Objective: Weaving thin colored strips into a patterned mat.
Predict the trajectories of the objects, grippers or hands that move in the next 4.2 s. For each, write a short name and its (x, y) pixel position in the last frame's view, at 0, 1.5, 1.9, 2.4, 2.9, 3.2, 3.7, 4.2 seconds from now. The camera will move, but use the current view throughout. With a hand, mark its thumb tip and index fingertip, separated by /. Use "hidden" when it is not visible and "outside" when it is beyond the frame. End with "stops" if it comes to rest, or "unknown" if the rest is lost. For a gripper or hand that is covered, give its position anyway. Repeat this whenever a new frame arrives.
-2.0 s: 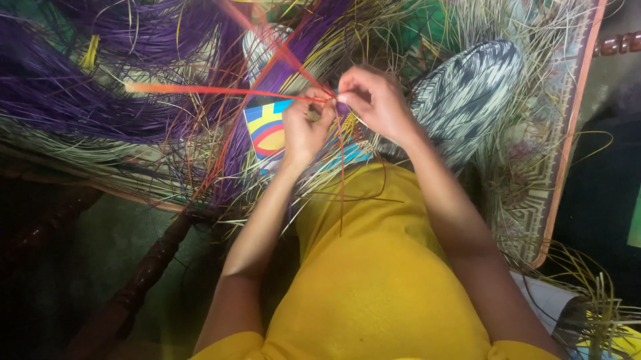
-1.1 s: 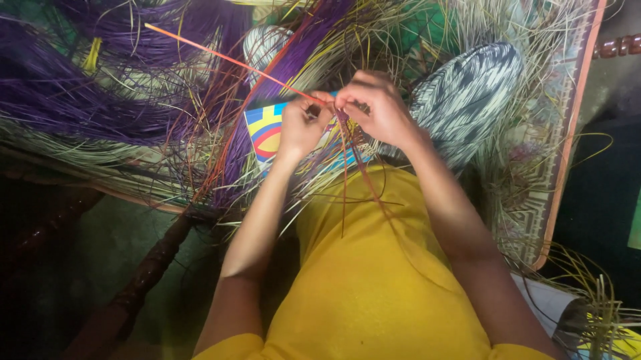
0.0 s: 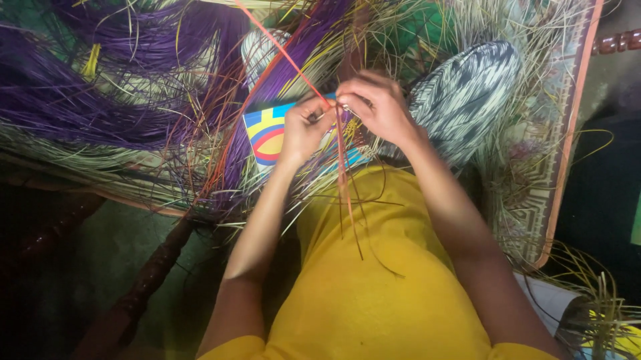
partly woven mat of colored strips: (343, 122) (337, 126) (335, 122) (339, 124) (343, 126) (343, 127) (350, 132) (347, 135)
left hand: (337, 113)/(337, 108) (334, 106)/(329, 104) (338, 112)/(324, 106) (336, 114)/(308, 96) (327, 122)/(301, 101) (326, 120)/(300, 98) (322, 127)/(321, 101) (303, 136)/(298, 98)
right hand: (341, 97)/(340, 95) (341, 107)/(347, 104) (335, 137)/(329, 125) (328, 117)/(329, 108) (364, 59)/(366, 58) (403, 40)/(404, 6) (366, 110)/(348, 112) (355, 118)/(347, 118)

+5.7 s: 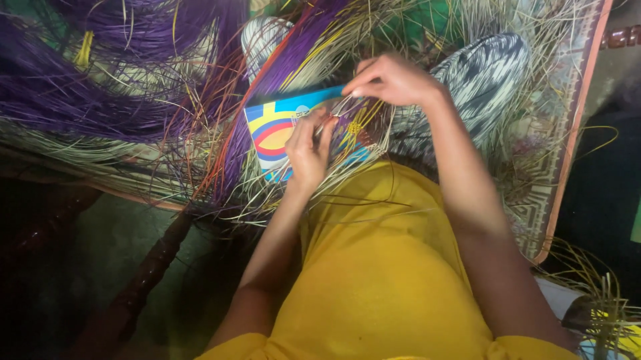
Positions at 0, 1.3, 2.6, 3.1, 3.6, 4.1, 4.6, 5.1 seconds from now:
thin cream strip: hidden hidden (340, 67) (278, 85) (290, 94) (280, 99) (267, 96) (255, 93)
left hand: (335, 122)/(323, 112) (285, 114)/(284, 105) (231, 76)/(237, 78) (242, 85)/(246, 89) (200, 82)/(205, 83) (320, 122)/(326, 125) (331, 130)/(335, 123) (335, 120)/(340, 113)
right hand: (357, 95)/(344, 91) (319, 82)/(313, 78) (447, 49)/(443, 61) (374, 76)/(367, 31) (381, 109)/(371, 110) (349, 111)/(340, 109) (357, 111)/(351, 118) (366, 107)/(355, 114)

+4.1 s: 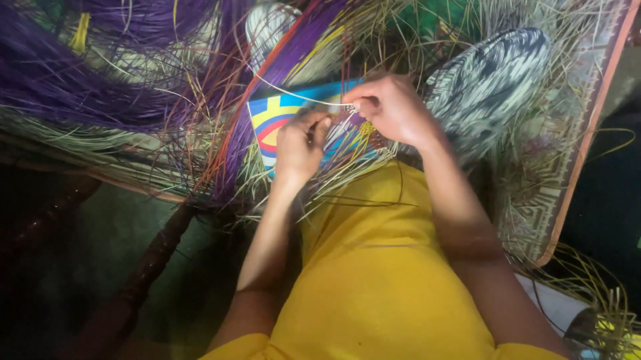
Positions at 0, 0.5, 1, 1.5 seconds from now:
thin cream strip: (285, 93) (272, 89) (260, 85) (245, 96)
left hand: (327, 119)/(333, 121) (338, 127)/(343, 120) (342, 116)/(347, 110) (349, 111)/(350, 101)
right hand: (357, 108)/(348, 106) (366, 108)/(359, 115) (375, 104)/(363, 111) (374, 108)/(367, 110)

